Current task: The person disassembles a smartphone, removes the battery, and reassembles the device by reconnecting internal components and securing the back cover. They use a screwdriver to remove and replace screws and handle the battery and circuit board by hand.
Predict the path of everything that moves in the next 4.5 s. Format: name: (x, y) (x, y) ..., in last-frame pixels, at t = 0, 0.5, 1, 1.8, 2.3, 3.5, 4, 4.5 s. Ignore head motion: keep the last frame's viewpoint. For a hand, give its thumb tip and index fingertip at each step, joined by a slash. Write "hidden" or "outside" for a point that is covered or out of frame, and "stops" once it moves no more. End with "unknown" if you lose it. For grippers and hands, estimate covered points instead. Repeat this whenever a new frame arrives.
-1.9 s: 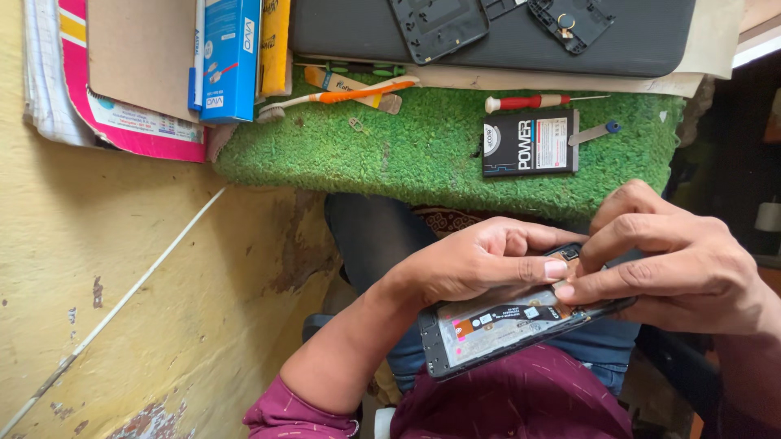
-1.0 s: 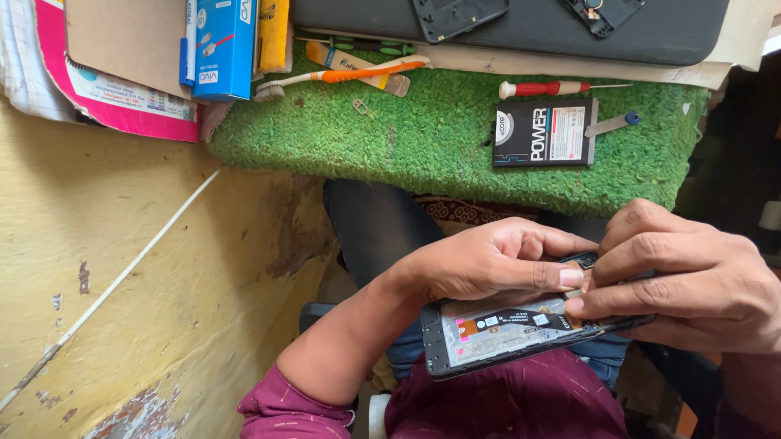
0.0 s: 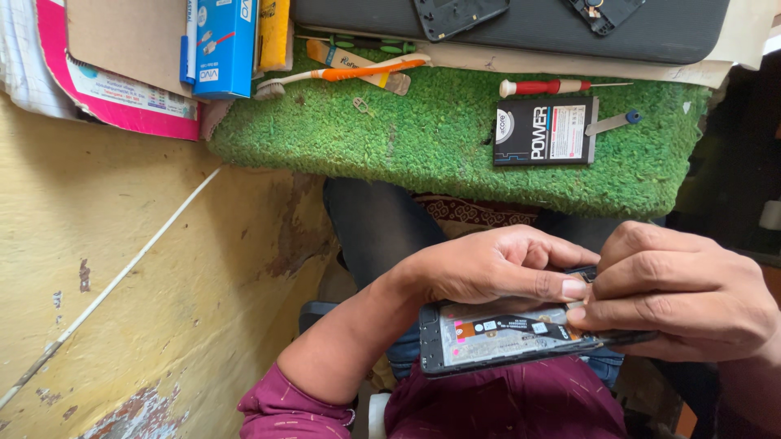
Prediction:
black smartphone with back cover removed: (535, 324) (516, 269) (501, 229) (502, 204) outside outside outside outside
left hand: (575, 286)/(606, 277) (554, 240)/(586, 244) (539, 203)/(573, 209) (544, 162)/(582, 166) outside outside outside outside
right hand: (597, 352)/(577, 307) (562, 280)/(554, 244) (551, 239)/(535, 202) (567, 206)/(548, 166) (524, 12)/outside outside outside outside

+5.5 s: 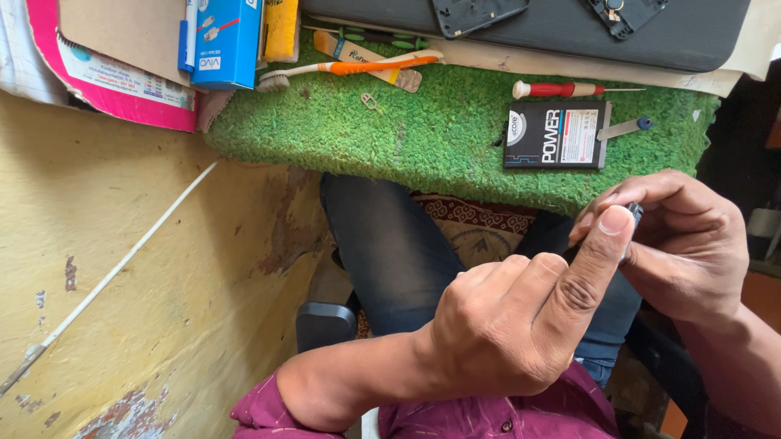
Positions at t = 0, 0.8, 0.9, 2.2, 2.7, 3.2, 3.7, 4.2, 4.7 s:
black smartphone with back cover removed: (626, 234) (570, 250) (575, 258) (535, 244) (531, 236) (498, 292) (519, 278) (518, 285) (523, 301)
left hand: (559, 273)/(591, 221) (526, 288)/(540, 250) (528, 294)/(539, 254) (513, 279)/(524, 231) (500, 259)/(498, 201) (524, 270)/(554, 242) (479, 317)/(514, 288) (473, 320)/(513, 295) (477, 336)/(518, 312)
right hand: (612, 247)/(615, 215) (559, 258)/(563, 240) (565, 269)/(571, 242) (555, 248)/(556, 228) (543, 244)/(550, 208) (548, 303)/(542, 274) (580, 310)/(561, 280) (570, 318)/(552, 290) (563, 335)/(553, 305)

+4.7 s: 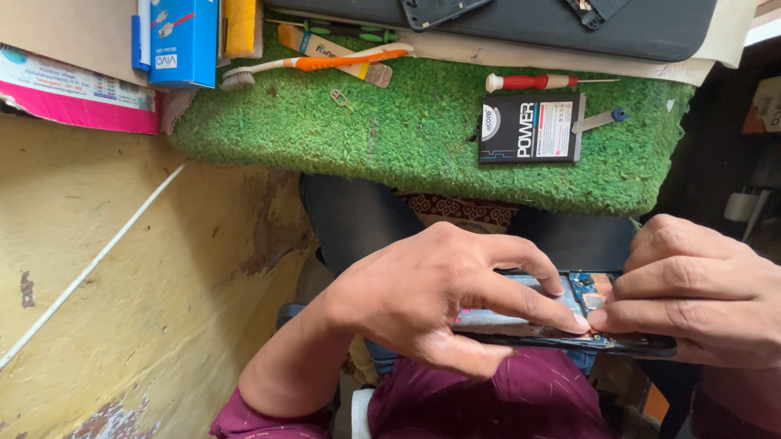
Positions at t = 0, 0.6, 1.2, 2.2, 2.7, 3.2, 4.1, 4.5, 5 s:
black smartphone with back cover removed: (559, 310) (559, 318) (557, 321) (562, 306) (566, 178) (545, 206) (561, 240) stops
left hand: (498, 364)/(561, 330) (497, 366)/(561, 336) (501, 375)/(556, 344) (515, 354)/(565, 321) (556, 230)/(585, 184) (551, 222)/(562, 159) (580, 288)/(565, 151) (578, 294)/(562, 156) (577, 281)/(548, 152)
right hand: (612, 353)/(599, 312) (604, 359)/(596, 319) (601, 357)/(590, 315) (606, 347)/(602, 301) (592, 215)/(644, 128) (580, 205)/(605, 174) (580, 218)/(592, 203) (576, 220)/(585, 206) (573, 216)/(585, 201)

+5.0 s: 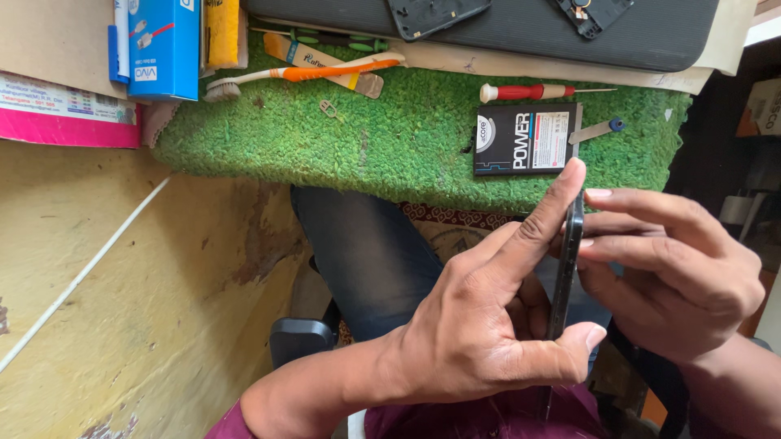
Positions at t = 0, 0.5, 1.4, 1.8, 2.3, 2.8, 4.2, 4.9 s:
black smartphone with back cover removed: (561, 299) (554, 305) (565, 309) (562, 312) (562, 316) (559, 322) (536, 325) (545, 337)
left hand: (587, 358)/(544, 186) (584, 356)/(535, 188) (604, 378)/(557, 177) (599, 368)/(556, 173) (595, 373)/(546, 181) (594, 384)/(542, 187) (552, 376)/(508, 218) (561, 394)/(547, 215)
right hand: (576, 255)/(592, 239) (568, 262)/(584, 250) (575, 261)/(595, 244) (573, 261)/(591, 246) (572, 266)/(592, 248) (570, 273)/(588, 252) (541, 278)/(564, 263) (562, 283)/(581, 264)

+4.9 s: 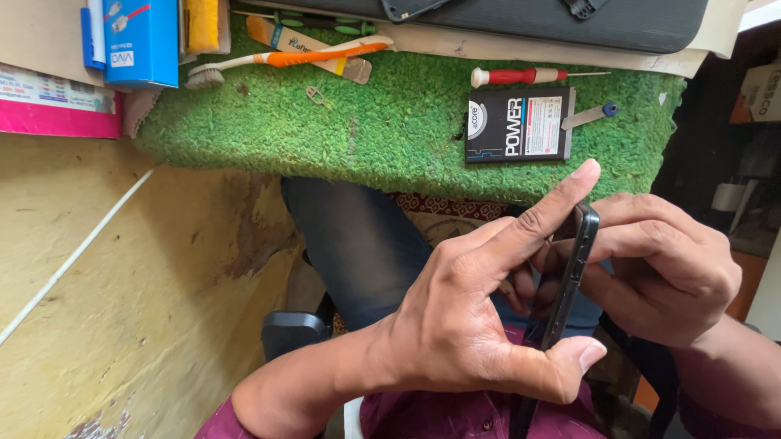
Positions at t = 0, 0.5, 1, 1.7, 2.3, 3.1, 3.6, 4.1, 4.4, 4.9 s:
black smartphone with back cover removed: (554, 315) (555, 312) (562, 317) (566, 306) (578, 294) (593, 290) (603, 295) (590, 290) (589, 286) (591, 283)
left hand: (574, 370)/(563, 185) (571, 370)/(575, 183) (578, 377)/(578, 190) (594, 359)/(564, 163) (606, 338)/(576, 149) (637, 336)/(607, 149) (639, 342)/(617, 155) (614, 339)/(594, 163) (620, 338)/(597, 158) (626, 329)/(601, 149)
right hand: (570, 263)/(591, 243) (571, 262)/(589, 245) (578, 270)/(591, 250) (571, 261)/(590, 244) (580, 251)/(596, 233) (593, 244)/(615, 224) (594, 255)/(623, 228) (585, 251)/(609, 224) stops

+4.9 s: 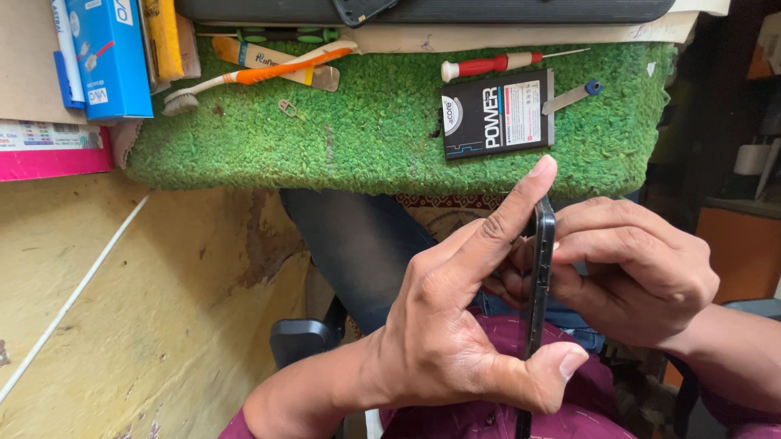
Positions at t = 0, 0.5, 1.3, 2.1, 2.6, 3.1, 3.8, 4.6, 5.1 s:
black smartphone with back cover removed: (535, 312) (535, 311) (532, 311) (525, 316) (526, 318) (523, 313) (528, 307) (537, 310) (536, 263)
left hand: (562, 367)/(524, 178) (562, 368)/(526, 176) (556, 374)/(516, 188) (545, 374)/(512, 190) (550, 379)/(512, 196) (555, 362)/(509, 172) (559, 349)/(518, 167) (570, 361)/(546, 171) (547, 275)/(572, 209)
right hand: (539, 265)/(559, 243) (544, 263)/(557, 245) (545, 268)/(551, 245) (545, 273)/(549, 247) (547, 277)/(548, 249) (534, 267)/(544, 245) (537, 257)/(551, 241) (551, 254)/(575, 239) (566, 256)/(590, 236)

